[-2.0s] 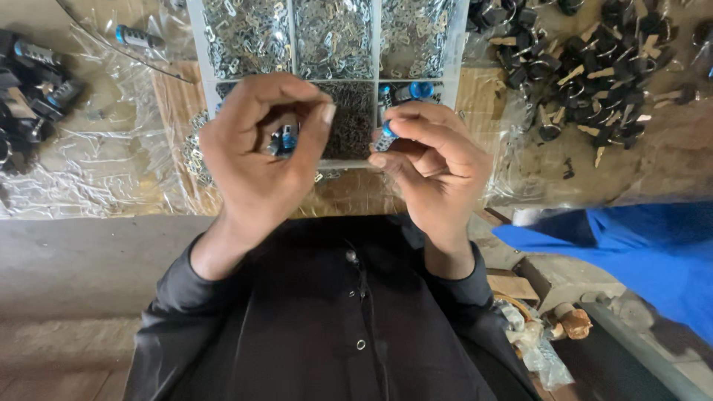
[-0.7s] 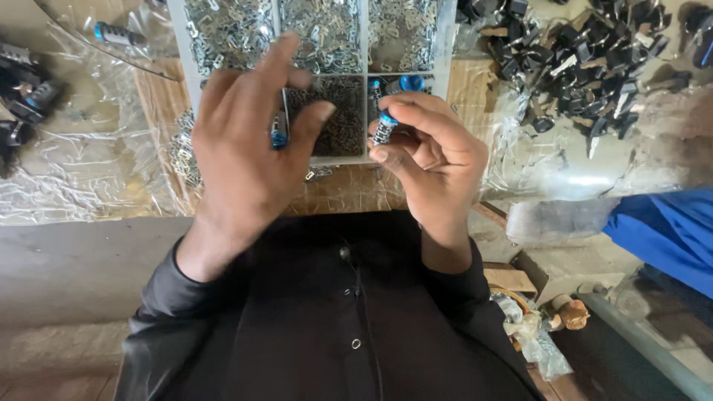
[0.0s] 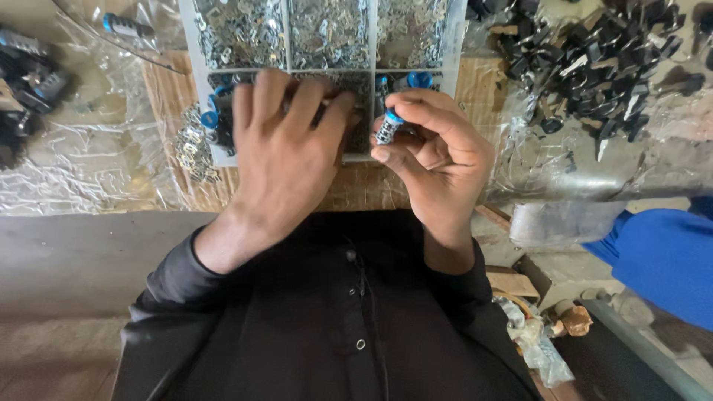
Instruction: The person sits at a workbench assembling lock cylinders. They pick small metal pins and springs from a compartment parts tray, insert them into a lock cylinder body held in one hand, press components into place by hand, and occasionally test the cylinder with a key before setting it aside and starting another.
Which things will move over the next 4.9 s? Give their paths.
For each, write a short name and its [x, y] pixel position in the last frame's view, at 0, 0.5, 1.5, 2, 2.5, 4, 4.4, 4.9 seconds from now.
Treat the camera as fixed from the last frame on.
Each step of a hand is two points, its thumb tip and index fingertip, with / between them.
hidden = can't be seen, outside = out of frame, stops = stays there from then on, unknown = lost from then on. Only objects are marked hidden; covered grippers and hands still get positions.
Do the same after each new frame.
lock cylinder with blue cap: [389, 127] [386, 125] [376, 134] [387, 123] [377, 133] [377, 139] [375, 140] [382, 134]
left hand: [349, 116]/[348, 103] [348, 114]/[348, 106] [355, 142]/[354, 129] [347, 117]/[339, 108] [355, 138]/[349, 124] [353, 142]/[343, 131] [343, 137]/[336, 121] [343, 117]/[342, 110]
right hand: [378, 148]/[401, 113] [376, 147]/[398, 113] [374, 143]/[388, 126] [376, 147]/[399, 111] [371, 150]/[390, 120] [370, 157]/[388, 124] [371, 156]/[386, 124] [373, 152]/[396, 121]

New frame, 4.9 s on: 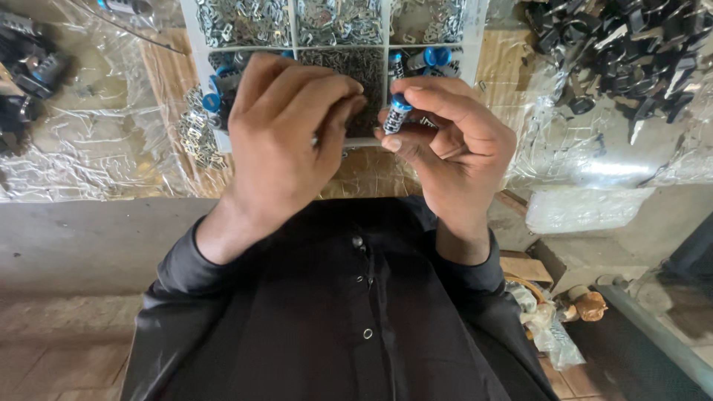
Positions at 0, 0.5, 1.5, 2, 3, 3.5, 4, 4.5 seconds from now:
lock cylinder with blue cap: [396, 115] [387, 119] [390, 126] [405, 107] [361, 177] [445, 251] [449, 220] [506, 165]
left hand: [353, 96]/[351, 89] [373, 124]/[369, 112] [365, 131]/[361, 114] [346, 114]/[344, 101] [338, 173]/[332, 137] [457, 155]/[472, 146] [314, 226]/[320, 217] [406, 195]/[412, 177]
right hand: [385, 135]/[411, 100] [383, 134]/[400, 108] [374, 136]/[399, 122] [390, 130]/[416, 98] [367, 188]/[383, 152] [432, 259]/[456, 244] [435, 231]/[462, 217] [491, 183]/[534, 163]

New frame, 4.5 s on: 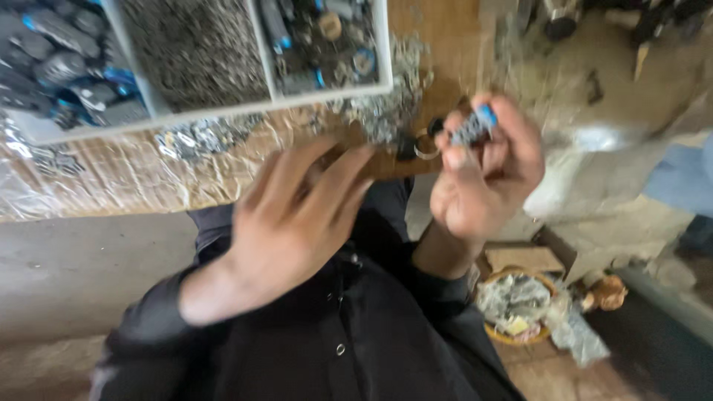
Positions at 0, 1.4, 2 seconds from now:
lock cylinder with blue cap: [472, 127] [328, 230] [345, 230]
left hand: [349, 181]/[348, 155] [281, 185]/[272, 134] [271, 207]/[268, 188]
right hand: [457, 153]/[507, 119] [331, 266]/[340, 222] [342, 256]/[355, 205]

